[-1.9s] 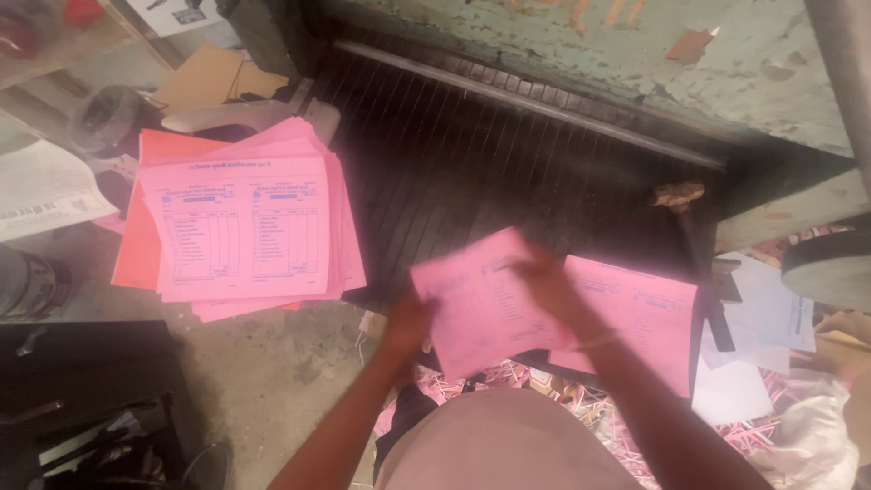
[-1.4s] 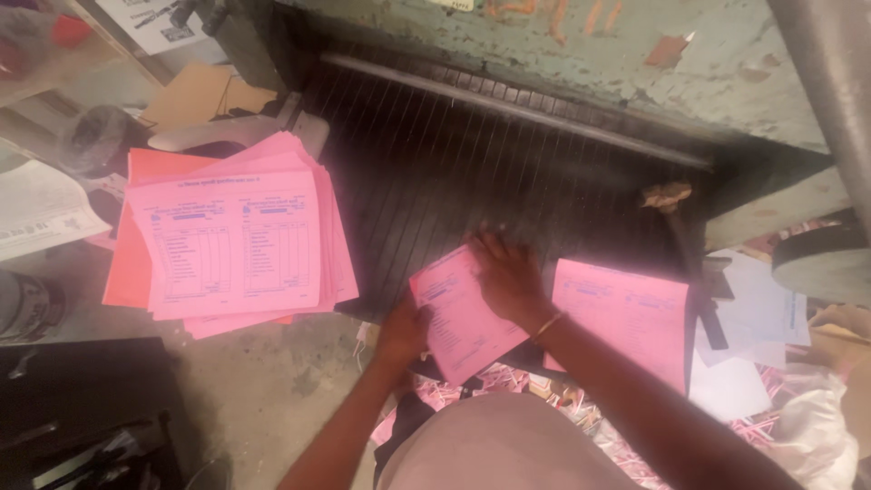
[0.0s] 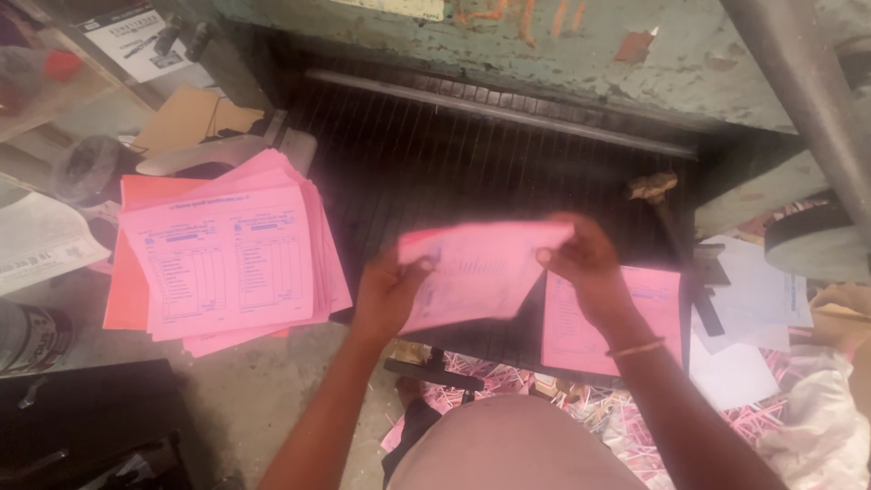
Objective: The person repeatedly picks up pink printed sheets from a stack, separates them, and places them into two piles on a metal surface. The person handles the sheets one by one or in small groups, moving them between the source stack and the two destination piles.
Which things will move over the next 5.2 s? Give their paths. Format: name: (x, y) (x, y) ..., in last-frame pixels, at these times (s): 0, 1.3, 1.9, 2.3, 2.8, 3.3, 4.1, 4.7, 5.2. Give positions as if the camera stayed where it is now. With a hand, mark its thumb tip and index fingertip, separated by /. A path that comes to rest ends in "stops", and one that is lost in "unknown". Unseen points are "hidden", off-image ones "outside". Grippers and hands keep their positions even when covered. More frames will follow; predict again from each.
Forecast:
stack of pink printed sheets: (476, 272) (456, 250) (458, 247) (455, 249) (455, 251) (450, 252) (443, 248) stops
fanned bunch of pink printed sheets: hidden hidden hidden hidden hidden hidden (415, 266) (413, 297) (407, 307)
left hand: (437, 265)/(438, 250) (484, 313)/(482, 280) (504, 303)/(487, 256) (499, 299)/(481, 257) (488, 291)/(480, 258) (485, 291)/(480, 264) (372, 302)/(374, 295) (391, 295)/(371, 313) (390, 319)/(381, 328)
right hand: (526, 259)/(534, 233) (506, 290)/(515, 280) (499, 280)/(508, 289) (488, 278)/(500, 291) (488, 276)/(496, 287) (486, 278)/(497, 284) (484, 326)/(482, 320) (497, 336)/(493, 341) (397, 338)/(369, 295)

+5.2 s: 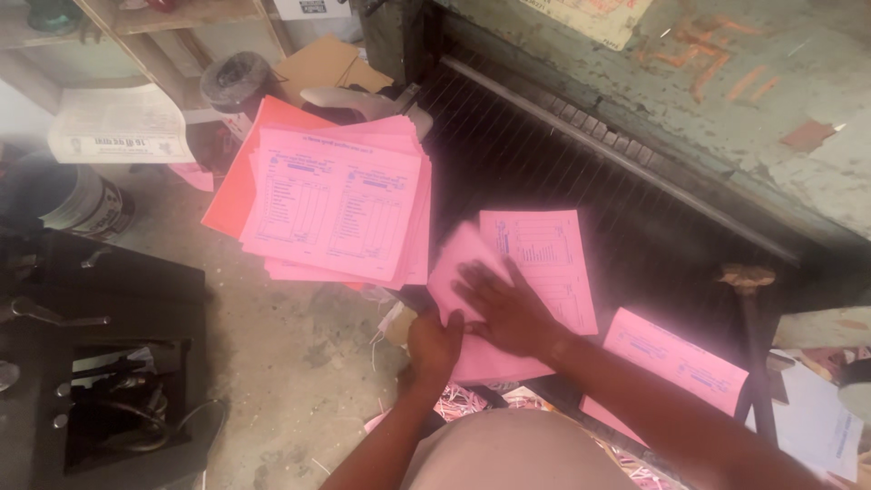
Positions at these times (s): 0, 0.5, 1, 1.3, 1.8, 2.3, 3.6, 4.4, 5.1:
stack of pink printed sheets: (542, 265) (542, 265) (542, 265) (542, 265) (542, 265) (542, 265) (542, 265) (542, 265) (535, 282)
fanned bunch of pink printed sheets: (483, 306) (487, 313) (501, 298) (499, 285) (575, 331) (532, 283) (539, 273) (425, 280) (343, 204)
left hand: (459, 313)/(445, 318) (458, 316)/(446, 328) (468, 331)/(480, 344) (483, 332)/(496, 304) (498, 307)/(496, 304) (512, 309)/(508, 309) (549, 331)/(553, 336) (414, 328)/(428, 321) (406, 328)/(409, 335)
right hand: (470, 330)/(458, 281) (481, 285)/(478, 254) (502, 366)/(499, 324) (518, 326)/(523, 299) (575, 316)/(564, 309) (567, 355)/(560, 335) (574, 324)/(586, 303) (498, 283)/(489, 272) (568, 303)/(594, 268)

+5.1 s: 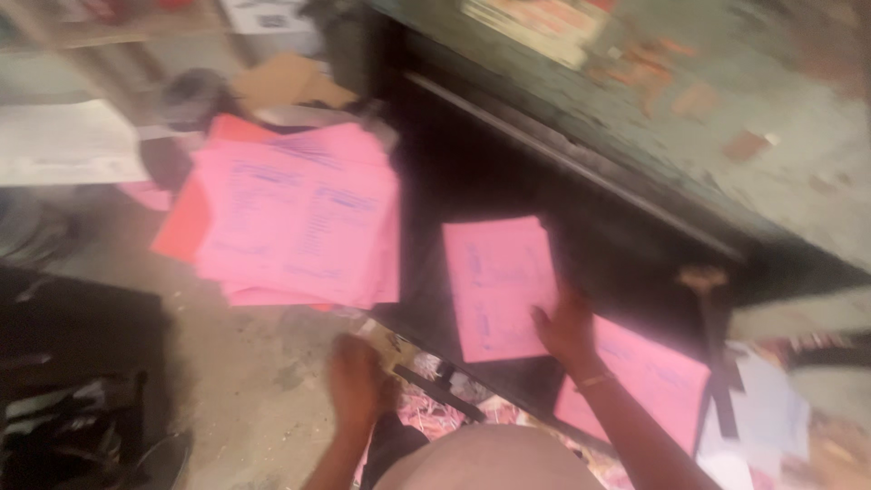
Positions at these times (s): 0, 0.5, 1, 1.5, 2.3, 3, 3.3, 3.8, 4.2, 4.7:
stack of pink printed sheets: (501, 289) (515, 343) (557, 295) (543, 287) (542, 281) (537, 280) (536, 280) (533, 280) (492, 295) (482, 311)
left hand: (374, 348)/(379, 354) (459, 363)/(456, 350) (498, 302)/(493, 287) (479, 308)/(475, 295) (558, 355)/(554, 312) (549, 334)/(553, 302) (546, 334)/(549, 302) (517, 332)/(522, 306) (442, 304)/(429, 318) (458, 288)/(422, 267)
right hand: (536, 306)/(557, 269) (538, 323)/(549, 299) (574, 308)/(563, 303) (550, 327)/(552, 318) (567, 335)/(567, 340) (551, 316)/(557, 326) (553, 317)/(559, 324) (525, 328)/(532, 328) (533, 369)/(534, 368) (540, 375)/(540, 379)

